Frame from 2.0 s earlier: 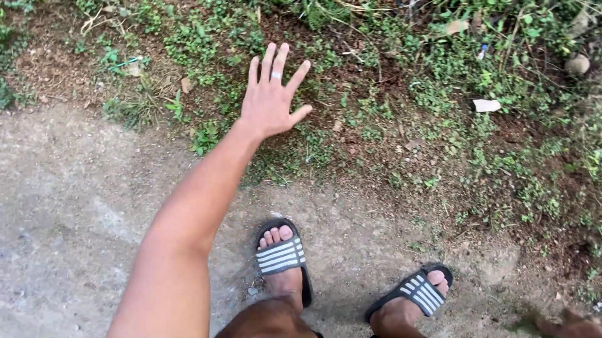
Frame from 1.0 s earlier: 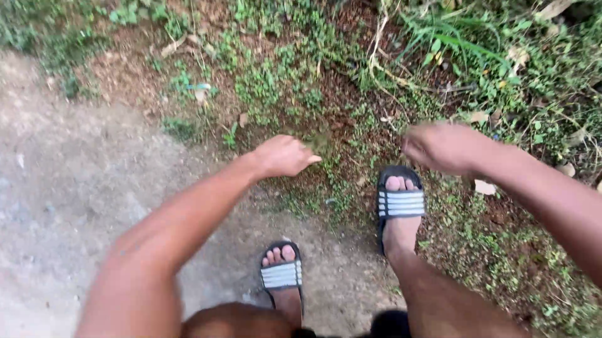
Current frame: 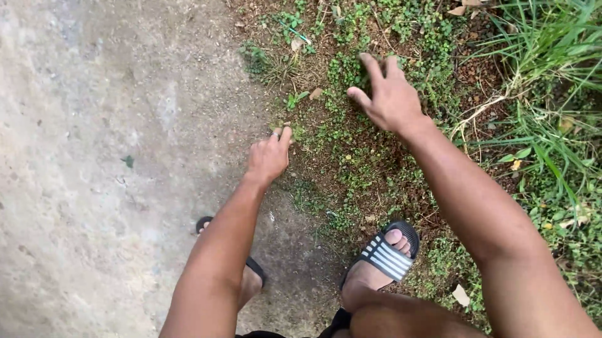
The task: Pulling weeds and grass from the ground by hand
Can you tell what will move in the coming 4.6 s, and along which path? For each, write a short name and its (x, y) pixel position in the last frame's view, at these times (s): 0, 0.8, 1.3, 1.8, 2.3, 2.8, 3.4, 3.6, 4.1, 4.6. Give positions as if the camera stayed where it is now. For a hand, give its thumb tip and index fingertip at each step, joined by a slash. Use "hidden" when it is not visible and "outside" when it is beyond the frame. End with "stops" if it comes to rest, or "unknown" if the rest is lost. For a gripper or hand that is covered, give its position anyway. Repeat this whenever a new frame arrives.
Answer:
small tuft of green weeds: (296, 135) (287, 182) (265, 199) (261, 196) hidden hidden hidden hidden (295, 217) (295, 217)
bunch of small leafy weeds: (359, 77) (376, 97) (286, 232) (285, 227) hidden hidden hidden hidden hidden hidden
left hand: (289, 141)/(286, 135) (274, 188)/(279, 184) (263, 207)/(263, 189) (298, 186)/(301, 188) (300, 211)/(299, 211) (306, 218)/(303, 207) (342, 155)/(349, 155) (323, 172)/(330, 176) (282, 196)/(284, 192) (306, 171)/(319, 160)
right hand: (350, 85)/(364, 58) (383, 111)/(372, 114) (308, 251)/(294, 250) (333, 242)/(334, 242) (352, 213)/(346, 219) (396, 150)/(404, 122) (399, 170)/(407, 167) (400, 168)/(399, 171) (352, 216)/(341, 209) (349, 187)/(335, 173)

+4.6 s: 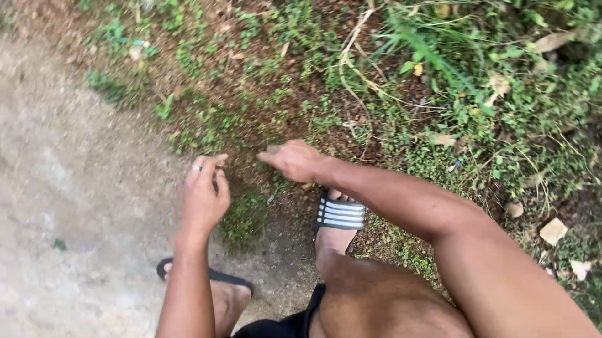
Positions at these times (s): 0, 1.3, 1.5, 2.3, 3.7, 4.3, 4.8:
clump of long grass: (428, 33) outside outside outside outside outside outside
left hand: (217, 175)/(224, 158) (270, 117)/(263, 103) stops
right hand: (279, 167)/(259, 160) outside outside outside/(420, 8) outside outside outside

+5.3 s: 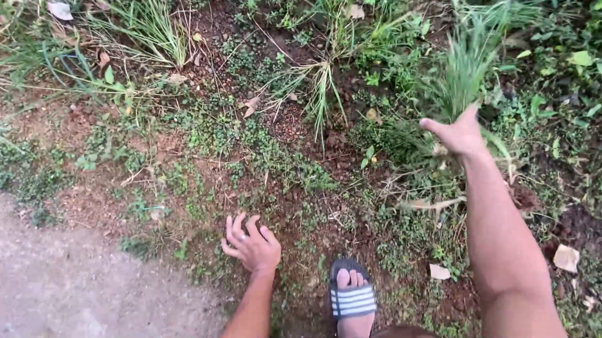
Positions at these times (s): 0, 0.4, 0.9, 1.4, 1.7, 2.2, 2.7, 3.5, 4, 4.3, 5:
clump of long grass: (459, 83) (328, 36) (316, 32) (383, 31) (365, 54) (287, 161) (186, 261) (231, 330) stops
left hand: (262, 230)/(257, 220) (263, 232)/(257, 222) (265, 235)/(257, 226) (266, 235)/(259, 225) (263, 230)/(260, 222) (219, 273)/(217, 239) outside outside/(158, 331) (169, 248)/(167, 226) (176, 236)/(180, 232) (168, 302)/(173, 302)
right hand: (417, 123)/(466, 106) (332, 89)/(355, 38) (312, 55)/(336, 36) (340, 50)/(359, 58) (338, 77)/(360, 91) (240, 200)/(244, 208) outside/(148, 325) (226, 235)/(219, 226) outside/(194, 330) (213, 292)/(220, 286) (176, 250)/(182, 244)

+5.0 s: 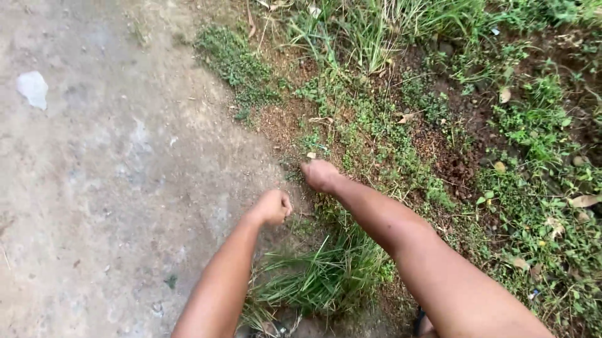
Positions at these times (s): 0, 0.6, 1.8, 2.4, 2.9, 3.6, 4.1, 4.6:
left hand: (288, 213)/(290, 216) (294, 221)/(296, 220) (232, 204)/(239, 202) (205, 211)/(212, 209) (190, 157)/(194, 153) (259, 88)/(265, 82) (270, 101)/(276, 92) (265, 92)/(266, 92)
right hand: (307, 180)/(307, 181) (331, 282)/(326, 278) (333, 122)/(346, 126) (342, 108)/(339, 97) (319, 60)/(313, 77) (335, 72)/(332, 69) (344, 96)/(357, 95) (314, 97)/(307, 102)

